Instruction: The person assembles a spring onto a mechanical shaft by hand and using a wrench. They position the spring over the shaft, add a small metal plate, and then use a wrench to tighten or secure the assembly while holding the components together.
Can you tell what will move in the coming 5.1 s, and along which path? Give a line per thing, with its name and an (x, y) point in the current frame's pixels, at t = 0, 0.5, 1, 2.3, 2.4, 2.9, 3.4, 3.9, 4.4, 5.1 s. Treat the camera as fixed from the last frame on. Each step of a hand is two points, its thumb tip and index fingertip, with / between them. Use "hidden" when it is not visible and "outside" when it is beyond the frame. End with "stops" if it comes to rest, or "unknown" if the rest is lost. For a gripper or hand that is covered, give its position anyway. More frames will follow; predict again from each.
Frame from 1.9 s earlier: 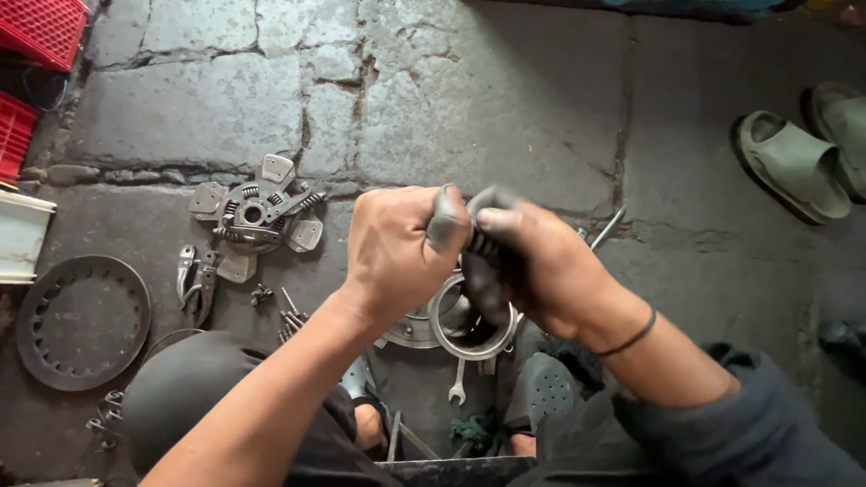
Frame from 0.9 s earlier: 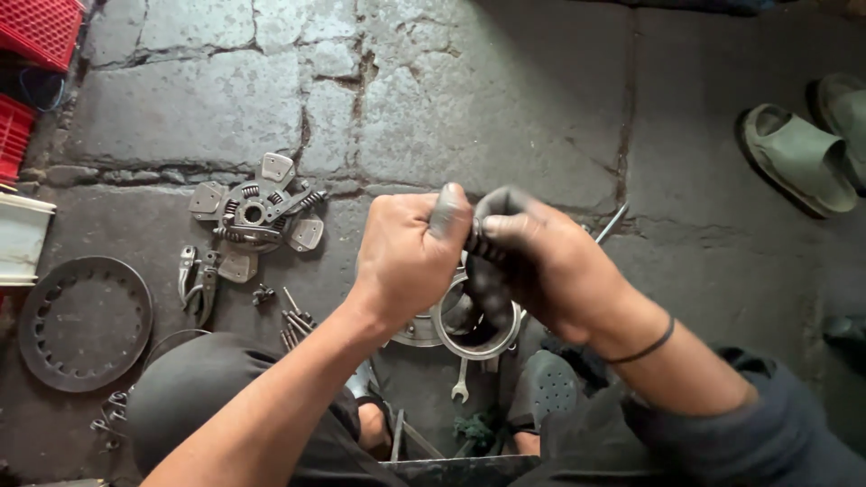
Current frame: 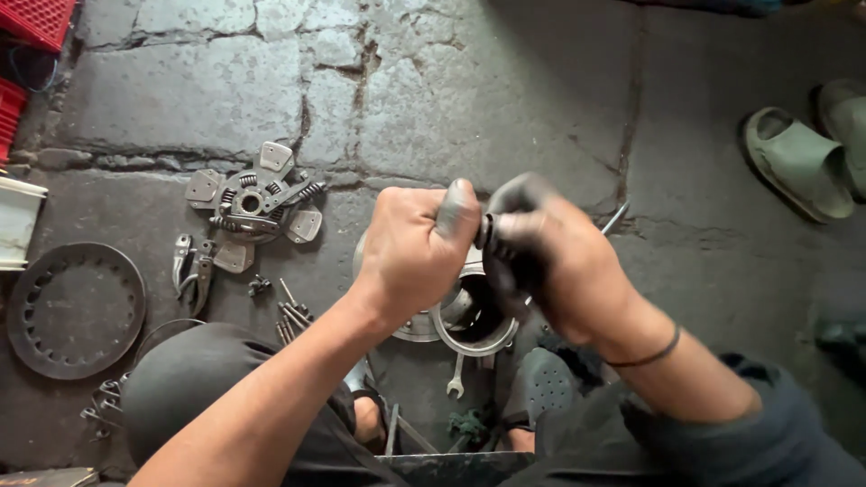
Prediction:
steel coil spring: (486, 234) (474, 223) (493, 239) (499, 252) (516, 267) (530, 314) (498, 223) (471, 206) (455, 199) (454, 199)
dark piece of sandpaper: (522, 264) (512, 249) (533, 255) (525, 206) (546, 199) (556, 215) (537, 202) (558, 184) (519, 200) (474, 222)
left hand: (470, 184)/(456, 240) (462, 173)/(456, 234) (470, 186)/(455, 239) (475, 217)/(455, 247) (481, 243)/(459, 262) (512, 295)/(480, 290) (474, 237)/(478, 215) (461, 227)/(455, 194) (430, 201)/(437, 195) (431, 201)/(444, 203)
right hand: (509, 219)/(495, 220) (487, 264)/(506, 221) (513, 205)/(497, 236) (543, 180)/(519, 180) (564, 174)/(538, 176) (580, 177)/(539, 223) (542, 197)/(539, 167) (569, 170)/(584, 166) (532, 206)/(523, 180) (469, 186)/(463, 174)

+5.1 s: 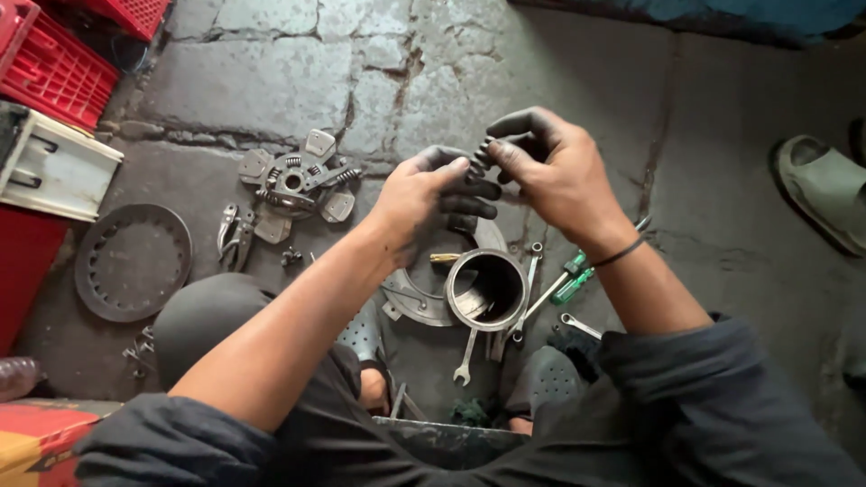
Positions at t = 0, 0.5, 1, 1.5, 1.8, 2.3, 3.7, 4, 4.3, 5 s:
steel coil spring: (482, 158) (489, 159) (498, 163) (493, 170) (497, 164) (512, 143) (493, 159) (516, 183) (518, 195) (479, 176)
dark piece of sandpaper: (494, 196) (464, 206) (464, 206) (464, 206) (464, 206) (464, 206) (464, 206) (464, 206) (464, 206) hidden
clutch lever with threaded shaft: (405, 294) (405, 294) (390, 264) (397, 269) (403, 214) (462, 170) (459, 194) (476, 209) (452, 200) (403, 206)
left hand: (461, 160)/(472, 165) (395, 170)/(384, 189) (401, 269)/(358, 291) (401, 269)/(378, 278) (385, 206)/(392, 217) (401, 152)/(413, 167) (476, 185)/(479, 189) (484, 199)/(487, 204) (481, 169)/(485, 204) (458, 163)/(447, 205)
right hand: (496, 144)/(492, 135) (499, 146)/(504, 142) (510, 153)/(511, 150) (496, 165)/(501, 158) (501, 166)/(506, 156) (519, 144)/(526, 132) (582, 163)/(590, 151) (545, 288)/(551, 282) (543, 293)/(546, 289) (620, 95)/(631, 85)

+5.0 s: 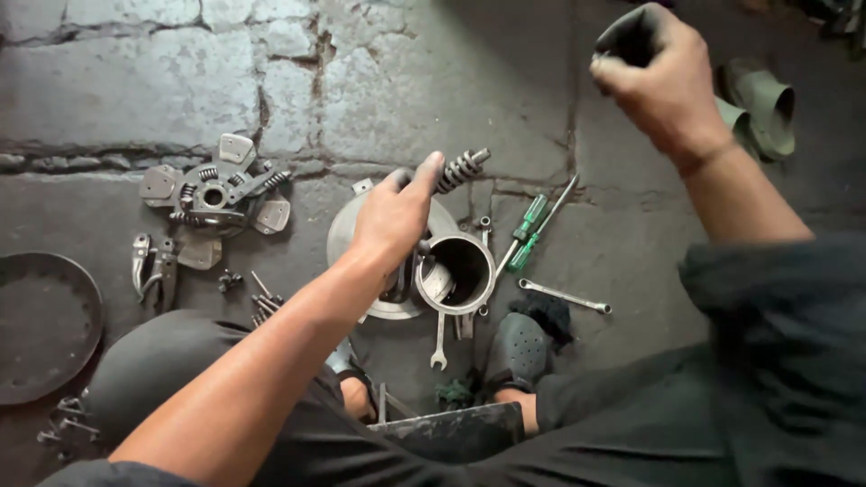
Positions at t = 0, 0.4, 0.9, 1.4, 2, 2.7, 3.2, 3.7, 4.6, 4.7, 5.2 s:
clutch lever with threaded shaft: (410, 243) (418, 248) (418, 178) (411, 177) (408, 175) (402, 175) (403, 175) (398, 174) (402, 175) (398, 177) (394, 179)
small hex nut: (598, 58) (510, 170) (513, 169) (508, 167) (505, 164) (503, 168) (502, 171) (498, 165) (492, 181) stops
left hand: (435, 160)/(426, 206) (451, 167)/(432, 202) (453, 157)/(423, 189) (450, 152)/(414, 181) (446, 150)/(409, 175) (444, 150)/(406, 170) (444, 152)/(406, 171) (438, 150)/(404, 171) (445, 154)/(403, 168) (438, 150)/(403, 173) (435, 153)/(408, 182)
right hand: (598, 64)/(608, 51) (518, 182)/(517, 159) (513, 183)/(513, 160) (504, 173)/(515, 158) (503, 177)/(506, 150) (532, 120)/(502, 187) (495, 179)/(508, 168) (518, 152)/(505, 158) (496, 163)/(493, 213) (511, 148)/(504, 200) (482, 183)/(503, 171)

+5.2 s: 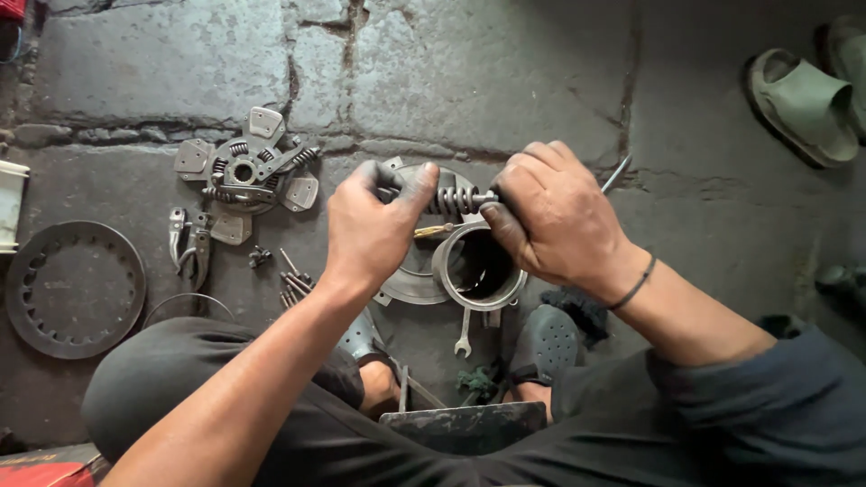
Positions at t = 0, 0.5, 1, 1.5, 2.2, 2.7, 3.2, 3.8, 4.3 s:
steel coil spring: (455, 202) (455, 192) (454, 216) (458, 205) (442, 174) (440, 201) (453, 194) (456, 230) (458, 239)
clutch lever with threaded shaft: (391, 196) (390, 191) (397, 254) (399, 198) (403, 236) (405, 251) (418, 250) (398, 264) (392, 270)
small hex nut: (491, 200) (491, 193) (484, 218) (486, 205) (469, 163) (464, 195) (476, 186) (488, 234) (488, 246)
long ring wrench: (589, 287) (589, 287) (589, 287) (589, 287) (589, 287) (619, 310) (628, 183) hidden (540, 283)
left hand: (434, 170)/(407, 198) (432, 161)/(395, 183) (443, 185)/(435, 217) (429, 173)/(403, 192) (418, 145)/(424, 186) (421, 173)/(424, 209) (436, 180)/(444, 196) (450, 207)/(431, 240) (449, 217)/(444, 237)
right hand: (482, 208)/(505, 194) (492, 185)/(487, 213) (478, 217)/(508, 200) (487, 178)/(478, 224) (583, 243)/(589, 239) (558, 288)/(563, 281) (595, 82)/(581, 81) (501, 249)/(500, 229) (505, 254)/(502, 243)

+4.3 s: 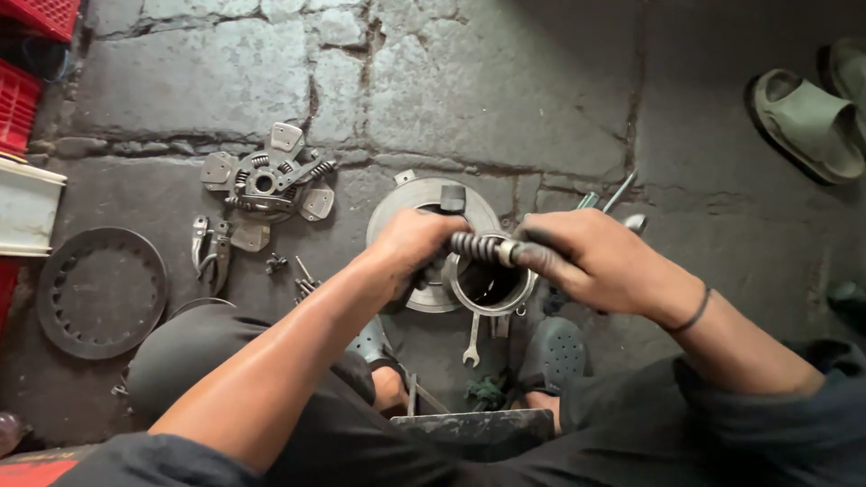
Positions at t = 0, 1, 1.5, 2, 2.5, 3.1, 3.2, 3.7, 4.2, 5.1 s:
steel coil spring: (475, 246) (470, 227) (459, 203) (469, 227) (464, 201) (462, 221) (463, 207) (454, 203) (461, 212) (461, 224)
clutch lever with threaded shaft: (413, 275) (428, 200) (407, 177) (424, 193) (410, 176) (421, 185) (411, 176) (400, 175) (404, 177) (417, 182)
small hex nut: (505, 252) (504, 243) (505, 216) (505, 240) (504, 213) (498, 242) (503, 219) (493, 214) (498, 229) (496, 241)
long ring wrench: (575, 237) (594, 136) (498, 317) (596, 130) (492, 317) (582, 133) (520, 221) (567, 206) (517, 235) (563, 179)
left hand: (466, 226)/(462, 245) (456, 191)/(434, 215) (433, 149)/(414, 181) (453, 184)/(427, 212) (436, 144)/(426, 170) (447, 165)/(425, 191) (440, 153)/(425, 180) (431, 149)/(416, 181) (443, 155)/(426, 183) (451, 166)/(429, 194)
right hand: (521, 258)/(518, 248) (541, 241)/(519, 219) (518, 213)/(500, 246) (538, 236)/(513, 212) (520, 211)/(499, 240) (522, 235)/(508, 214) (502, 239)/(497, 230) (520, 239)/(515, 222) (501, 240)/(491, 250) (512, 249)/(503, 228)

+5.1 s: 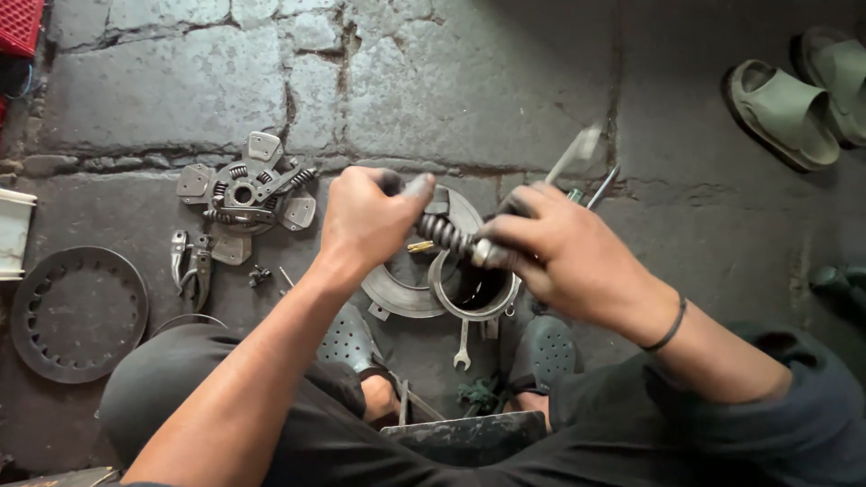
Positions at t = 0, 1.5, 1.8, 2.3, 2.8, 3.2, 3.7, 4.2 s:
steel coil spring: (444, 234) (446, 230) (440, 212) (445, 227) (437, 214) (455, 236) (436, 212) (449, 229)
clutch lever with threaded shaft: (396, 193) (400, 200) (381, 183) (396, 192) (378, 185) (402, 198) (371, 181) (391, 189)
small hex nut: (479, 252) (482, 242) (480, 223) (483, 238) (478, 223) (490, 249) (474, 228) (484, 245)
long ring wrench: (541, 189) (557, 148) (494, 239) (567, 144) (478, 307) (568, 149) (470, 341) (568, 155)
left hand: (430, 176)/(410, 205) (434, 193)/(412, 230) (417, 162)/(402, 195) (427, 185)/(405, 214) (407, 159)/(398, 194) (436, 184)/(416, 217) (400, 150)/(385, 189) (421, 174)/(413, 189)
right hand: (494, 260)/(484, 238) (513, 247)/(487, 221) (486, 230)/(473, 245) (508, 247)/(488, 216) (488, 225)/(467, 257) (514, 251)/(497, 223) (494, 228)/(478, 268) (515, 261)/(492, 231)

